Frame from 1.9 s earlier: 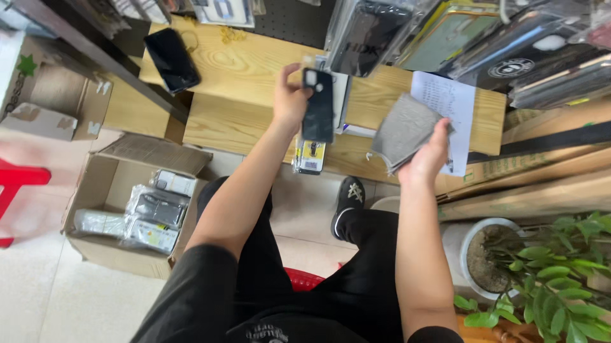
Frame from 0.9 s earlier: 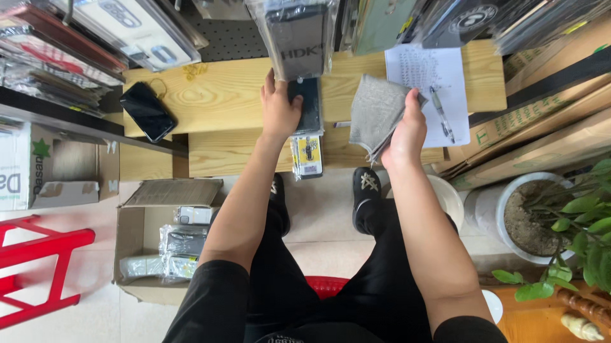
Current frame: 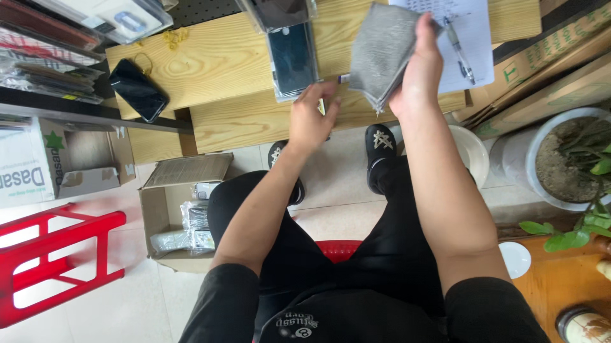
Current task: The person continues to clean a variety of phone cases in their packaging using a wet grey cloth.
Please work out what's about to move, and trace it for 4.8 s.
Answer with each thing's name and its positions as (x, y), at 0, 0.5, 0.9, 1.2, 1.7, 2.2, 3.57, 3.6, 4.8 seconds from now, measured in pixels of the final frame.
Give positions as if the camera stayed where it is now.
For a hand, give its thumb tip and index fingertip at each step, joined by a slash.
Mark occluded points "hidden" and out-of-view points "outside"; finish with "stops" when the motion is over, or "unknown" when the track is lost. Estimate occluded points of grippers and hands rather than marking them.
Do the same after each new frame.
grey cleaning cloth: (384, 52) (325, 78) (332, 85) (295, 84) (315, 93) (326, 113) (314, 105) (308, 107) outside
white and yellow Nike phone case in plastic wrap: (322, 108) (322, 108) (322, 108) (322, 108) (322, 108) (322, 108) hidden hidden (303, 70)
left hand: (336, 103)/(336, 93) (287, 60)/(289, 62) (312, 82)/(306, 81) (289, 72)/(280, 65) (294, 98)/(288, 69) (330, 104)/(327, 77) (296, 76)/(294, 68) (297, 75)/(294, 67) (325, 91)/(285, 77)
right hand: (429, 16)/(397, 27) (342, 59)/(337, 63) (348, 54)/(350, 43) (294, 122)/(307, 100) (341, 81)/(336, 76) (333, 93)/(328, 86) (377, 73)/(320, 72) (372, 78)/(310, 84) outside

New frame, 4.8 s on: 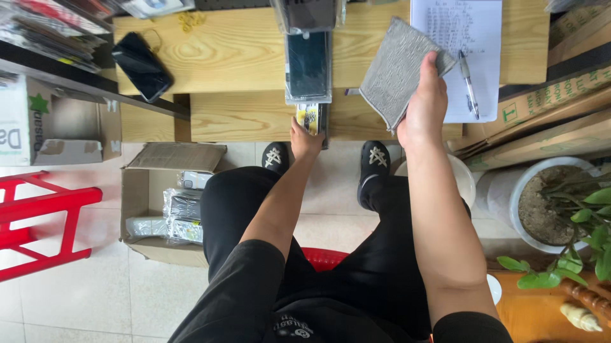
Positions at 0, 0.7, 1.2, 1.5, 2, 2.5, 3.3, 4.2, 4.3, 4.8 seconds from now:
grey cleaning cloth: (399, 71) (382, 104) (329, 104) (322, 111) (294, 153) (350, 135) (300, 150) (339, 151) (322, 162) (344, 143)
white and yellow Nike phone case in plastic wrap: (308, 116) (338, 121) (316, 136) (301, 154) (267, 109) (281, 130) (285, 118) (290, 112) (277, 105) (296, 117)
left hand: (325, 136)/(292, 119) (334, 138)/(329, 115) (326, 149)/(333, 129) (308, 139)/(332, 130) (256, 101)/(290, 104) (297, 122)/(301, 118) (270, 115)/(305, 120) (310, 131)/(310, 119) (297, 123)/(298, 113) (321, 132)/(321, 125)
right hand: (435, 61)/(424, 65) (406, 92)/(399, 101) (331, 142)/(330, 97) (307, 158)/(302, 124) (287, 193)/(274, 169) (362, 137)/(343, 143) (287, 193)/(275, 167) (349, 136)/(343, 132) (325, 148)/(327, 145) (352, 141)/(350, 116)

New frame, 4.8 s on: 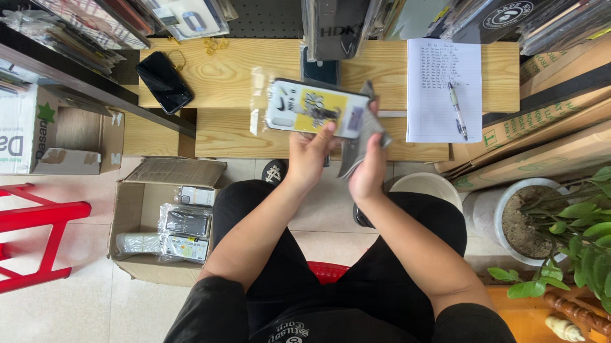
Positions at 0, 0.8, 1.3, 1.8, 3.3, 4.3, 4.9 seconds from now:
grey cleaning cloth: (364, 136) (382, 113) (353, 138) (386, 117) (332, 138) (379, 123) (356, 120)
white and yellow Nike phone case in plastic wrap: (317, 109) (322, 105) (324, 126) (337, 131) (333, 104) (334, 121) (339, 156)
left hand: (338, 123)/(337, 114) (331, 125)/(325, 111) (323, 148)/(327, 121) (331, 153)/(340, 127) (295, 114)/(317, 92) (331, 136)/(336, 93) (343, 137)/(357, 116)
right hand: (374, 135)/(371, 106) (420, 125)/(395, 94) (369, 170)/(344, 130) (417, 122)/(400, 108) (306, 181)/(300, 142) (390, 134)/(377, 103) (356, 148)/(357, 104)

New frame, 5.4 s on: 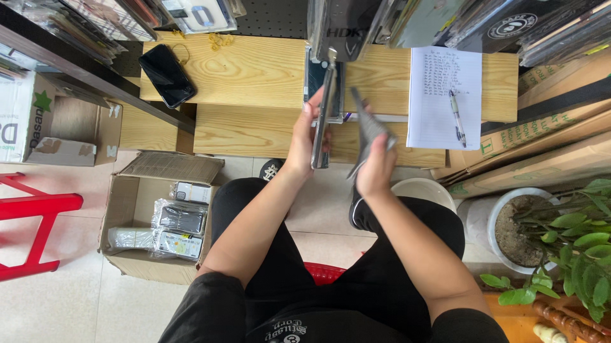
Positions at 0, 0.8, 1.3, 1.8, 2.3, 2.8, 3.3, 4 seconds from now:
grey cleaning cloth: (370, 133) (354, 143) (374, 129) (318, 168) (358, 143) (384, 117) (363, 134) (342, 126)
white and yellow Nike phone case in plastic wrap: (325, 114) (342, 134) (337, 132) (295, 105) (335, 135) (357, 149) (338, 144) (322, 168)
left hand: (309, 103)/(328, 88) (339, 139)/(340, 111) (337, 130)/(332, 105) (291, 107)/(281, 83) (342, 136)/(334, 106) (363, 153)/(356, 119) (342, 131)/(345, 107) (355, 149)/(367, 131)
right hand: (382, 139)/(368, 115) (360, 164)/(344, 125) (398, 123)/(389, 116) (325, 187)/(312, 159) (365, 155)/(355, 124) (401, 138)/(387, 103) (377, 139)/(358, 119) (333, 178)/(319, 134)

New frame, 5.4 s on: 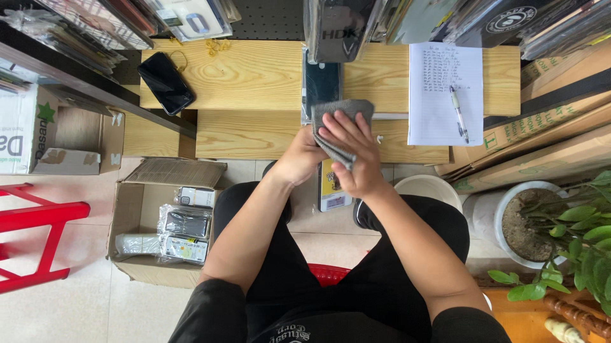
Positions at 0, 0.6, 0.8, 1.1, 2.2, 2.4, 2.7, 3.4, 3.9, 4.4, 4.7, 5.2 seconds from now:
grey cleaning cloth: (340, 127) (342, 130) (345, 122) (367, 132) (365, 125) (337, 128) (342, 123) (357, 131) (363, 130) (357, 124) (373, 123) (333, 139)
white and yellow Nike phone case in plastic wrap: (333, 176) (332, 181) (330, 174) (330, 165) (328, 157) (327, 171) (331, 174) (329, 175) (322, 157) (335, 170) (336, 169) (310, 136)
left hand: (344, 156)/(351, 134) (340, 166)/(352, 137) (331, 163)/(340, 118) (325, 157)/(334, 107) (324, 152)/(331, 102) (333, 158)/(343, 122) (331, 164)/(339, 124) (328, 168)/(336, 122) (314, 147)/(319, 95) (331, 161)/(338, 114) (331, 149)/(338, 114) (295, 109)/(298, 101)
right hand: (336, 171)/(318, 134) (334, 171)/(316, 141) (356, 154)/(336, 130) (383, 130)/(357, 121) (393, 122)/(372, 123) (343, 172)/(318, 133) (354, 159)/(330, 133) (374, 149)/(348, 129) (385, 125)/(363, 130) (362, 145)/(352, 113) (384, 111)/(358, 118) (338, 166)/(324, 138)

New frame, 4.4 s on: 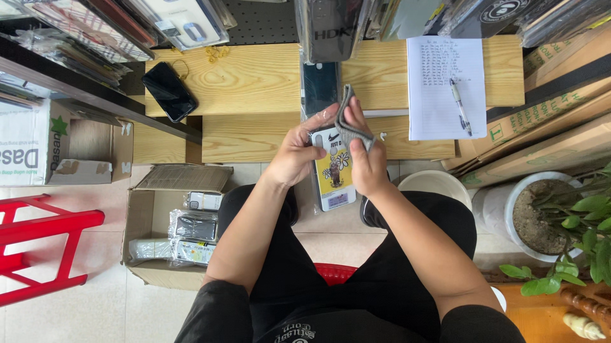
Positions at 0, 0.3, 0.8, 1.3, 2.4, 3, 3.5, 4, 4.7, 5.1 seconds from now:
grey cleaning cloth: (352, 122) (370, 120) (330, 139) (363, 130) (374, 106) (328, 138) (376, 104) (384, 113) (343, 110) (386, 94)
white and yellow Nike phone case in plastic wrap: (334, 169) (335, 168) (308, 137) (321, 135) (353, 152) (325, 114) (364, 162) (317, 123) (338, 163) (352, 147)
left hand: (329, 160)/(334, 113) (329, 149)/(334, 113) (292, 110)/(295, 103) (303, 114)/(306, 97) (358, 145)/(359, 118) (302, 116)/(340, 112) (369, 157)/(371, 131) (306, 119)/(305, 102) (337, 133)/(359, 127) (352, 168)/(352, 121)
right hand: (358, 142)/(347, 112) (379, 108)/(356, 116) (335, 164)/(320, 138) (375, 119)/(367, 122) (399, 105)/(381, 104) (309, 177)/(303, 141) (400, 106)/(388, 79) (406, 118)/(393, 90) (340, 136)/(342, 96) (408, 90)/(396, 84)

